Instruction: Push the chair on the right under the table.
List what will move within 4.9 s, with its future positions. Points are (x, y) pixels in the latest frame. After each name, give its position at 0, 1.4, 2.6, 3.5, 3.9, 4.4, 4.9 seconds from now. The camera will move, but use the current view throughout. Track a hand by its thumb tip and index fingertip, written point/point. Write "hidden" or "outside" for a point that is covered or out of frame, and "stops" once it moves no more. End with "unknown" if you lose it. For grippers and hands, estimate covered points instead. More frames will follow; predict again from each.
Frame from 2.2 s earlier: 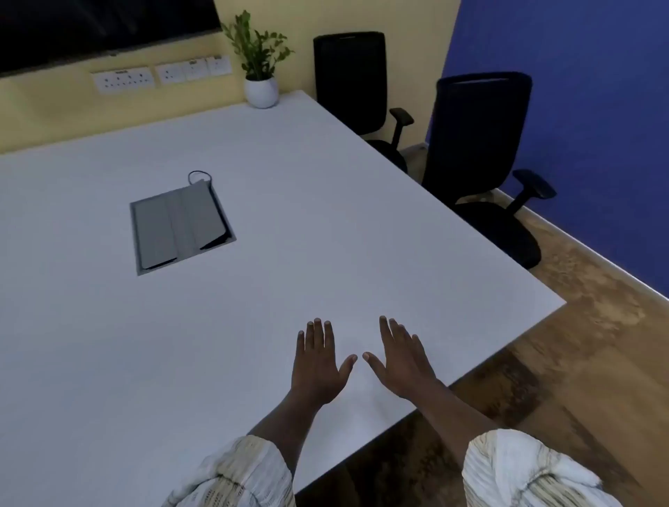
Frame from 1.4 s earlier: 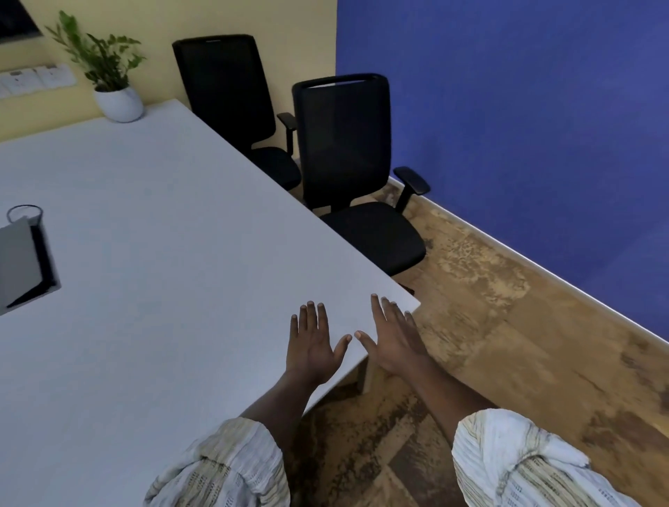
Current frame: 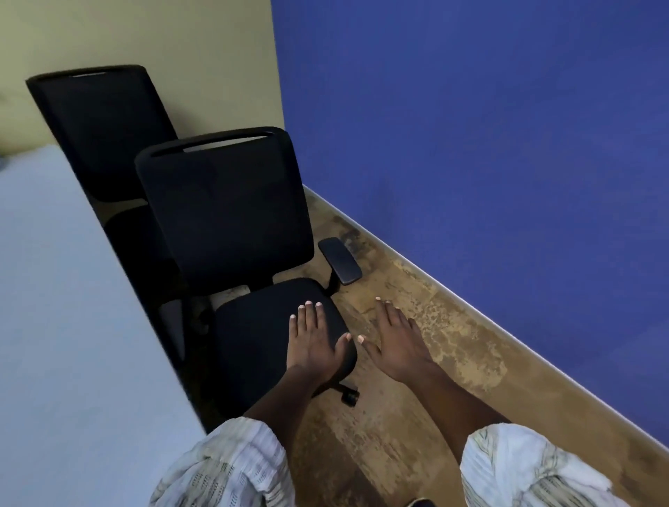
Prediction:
black office chair with top handle: (251, 267) (251, 267) (235, 236) (266, 226) (286, 207) (297, 191) (309, 190)
left hand: (346, 330)/(316, 302) (333, 199)/(306, 207) (287, 182)/(261, 208) (301, 164)/(292, 193) (331, 159)/(326, 163) (312, 124)/(322, 144) (328, 136)/(346, 151)
right hand: (360, 333)/(380, 296) (342, 170)/(333, 148) (221, 133)/(189, 121) (263, 141)/(258, 143) (301, 130)/(305, 142) (301, 132)/(306, 141) (313, 132)/(285, 147)

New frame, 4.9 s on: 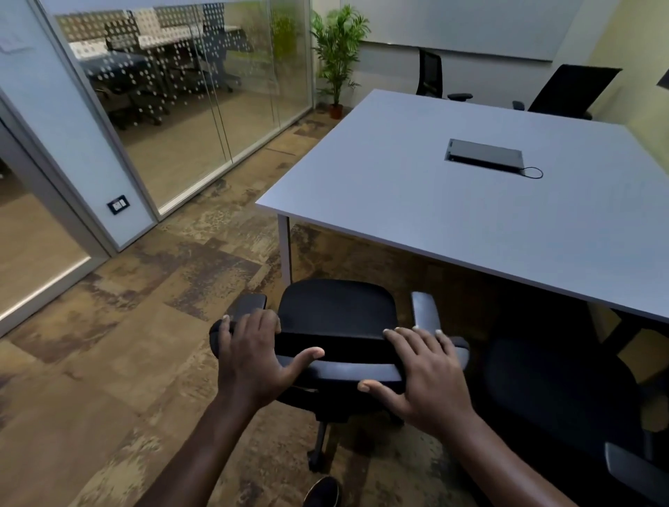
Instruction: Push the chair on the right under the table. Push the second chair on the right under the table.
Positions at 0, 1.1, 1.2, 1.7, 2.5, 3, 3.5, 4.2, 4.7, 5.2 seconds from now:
black office chair with top handle: (337, 353) (321, 274) (324, 269) (338, 250) (339, 233) (343, 231) (408, 257) stops
black office chair with top handle: (580, 413) (580, 413) (580, 413) (580, 413) (580, 413) (580, 413) (580, 413) (580, 413) (580, 413) outside
left hand: (314, 343)/(275, 339) (305, 212)/(289, 219) (309, 206)/(293, 212) (325, 182)/(312, 191) (329, 168)/(318, 179) (341, 173)/(331, 175) (437, 203)/(427, 196) (660, 361)/(628, 338) outside outside
right hand: (363, 380)/(389, 333) (329, 240)/(360, 234) (332, 231)/(362, 227) (347, 203)/(374, 205) (351, 189)/(376, 192) (363, 190)/(386, 180) (440, 227)/(467, 219) outside outside outside

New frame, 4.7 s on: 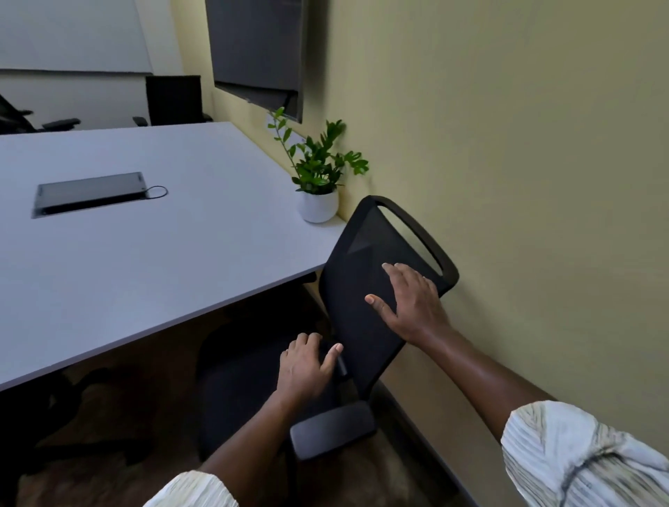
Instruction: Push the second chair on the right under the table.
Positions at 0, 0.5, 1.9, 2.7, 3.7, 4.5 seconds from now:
black office chair with top handle: (353, 319) (365, 311) (359, 365) (336, 381) (264, 353) (238, 307)
left hand: (337, 343)/(322, 340) (364, 364)/(347, 368) (354, 431)/(316, 433) (258, 423)/(274, 417) (161, 349)/(166, 350) (146, 289)/(149, 288)
right hand: (371, 294)/(389, 266) (402, 259)/(406, 230) (407, 464)/(381, 413) (423, 386)/(393, 341) (307, 320)/(290, 289) (276, 273)/(261, 250)

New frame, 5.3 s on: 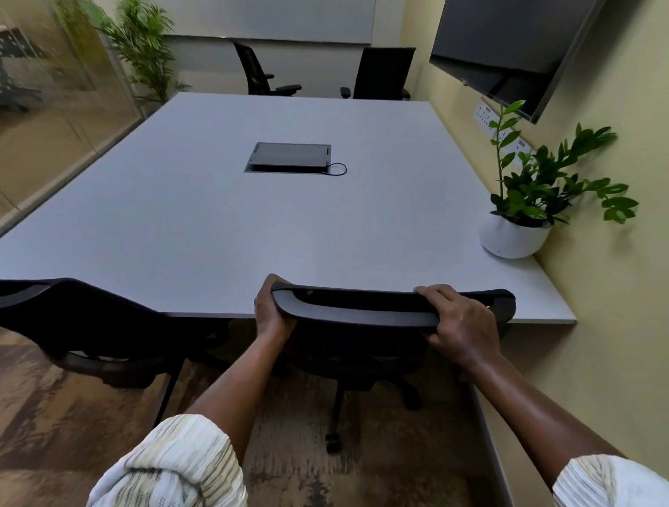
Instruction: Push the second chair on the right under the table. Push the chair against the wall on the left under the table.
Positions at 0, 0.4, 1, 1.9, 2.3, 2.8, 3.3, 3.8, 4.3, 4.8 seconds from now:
black office chair with top handle: (374, 356) (373, 348) (398, 358) hidden hidden hidden hidden hidden hidden hidden

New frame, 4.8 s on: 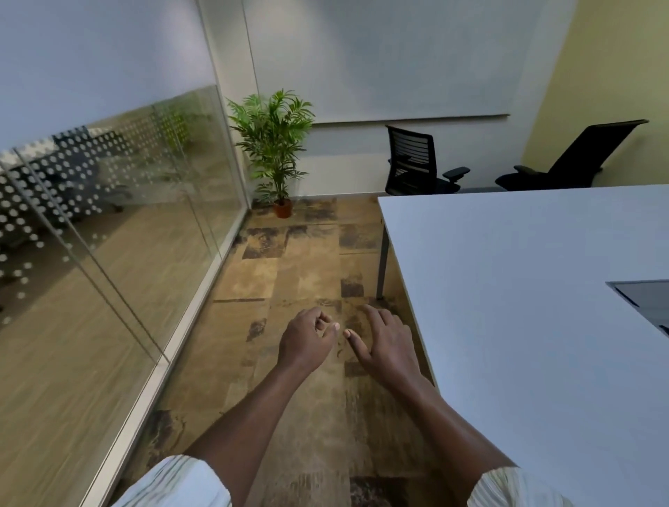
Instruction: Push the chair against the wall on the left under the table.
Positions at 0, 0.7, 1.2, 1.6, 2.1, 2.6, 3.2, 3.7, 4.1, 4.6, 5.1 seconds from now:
left hand: (336, 322)/(329, 325) (328, 221)/(324, 223) (352, 175)/(349, 177) (357, 160)/(355, 162) (362, 145)/(359, 146) (376, 135)/(374, 136) (390, 127)/(388, 128) (393, 113)/(390, 113) (398, 124)/(391, 126) (400, 127)/(393, 130) (403, 129)/(395, 131)
right hand: (345, 328)/(362, 305) (334, 217)/(347, 210) (358, 175)/(368, 170) (365, 161)/(373, 157) (370, 145)/(378, 142) (384, 136)/(392, 134) (402, 125)/(411, 125) (408, 117)/(418, 117) (411, 120)/(420, 125) (405, 125)/(417, 136) (405, 127)/(417, 136)

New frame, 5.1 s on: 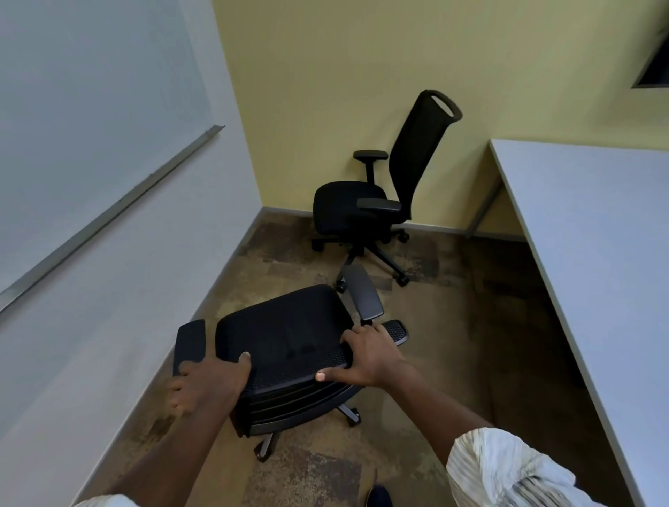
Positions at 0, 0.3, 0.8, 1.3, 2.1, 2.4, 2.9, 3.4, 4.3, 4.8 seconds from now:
black office chair with slatted back: (291, 371) (303, 371) (342, 373) (390, 377) (459, 403) (476, 408) (498, 418) (525, 421) (543, 426) (544, 429)
left hand: (246, 355)/(208, 375) (259, 350)/(225, 366) (304, 343)/(272, 346) (363, 332)/(334, 330) (457, 328)/(426, 319) (488, 323)/(457, 317) (527, 320)/(497, 311) (582, 324)/(545, 311) (626, 325)/(592, 314) (625, 324)/(597, 312)
right hand: (318, 374)/(348, 347) (332, 383)/(364, 359) (372, 398)/(406, 373) (424, 402)/(463, 394) (499, 423)/(547, 449) (525, 417)/(571, 449) (547, 405)/(590, 448) (579, 390)/(620, 443) (613, 377)/(648, 443) (614, 375)/(640, 423)

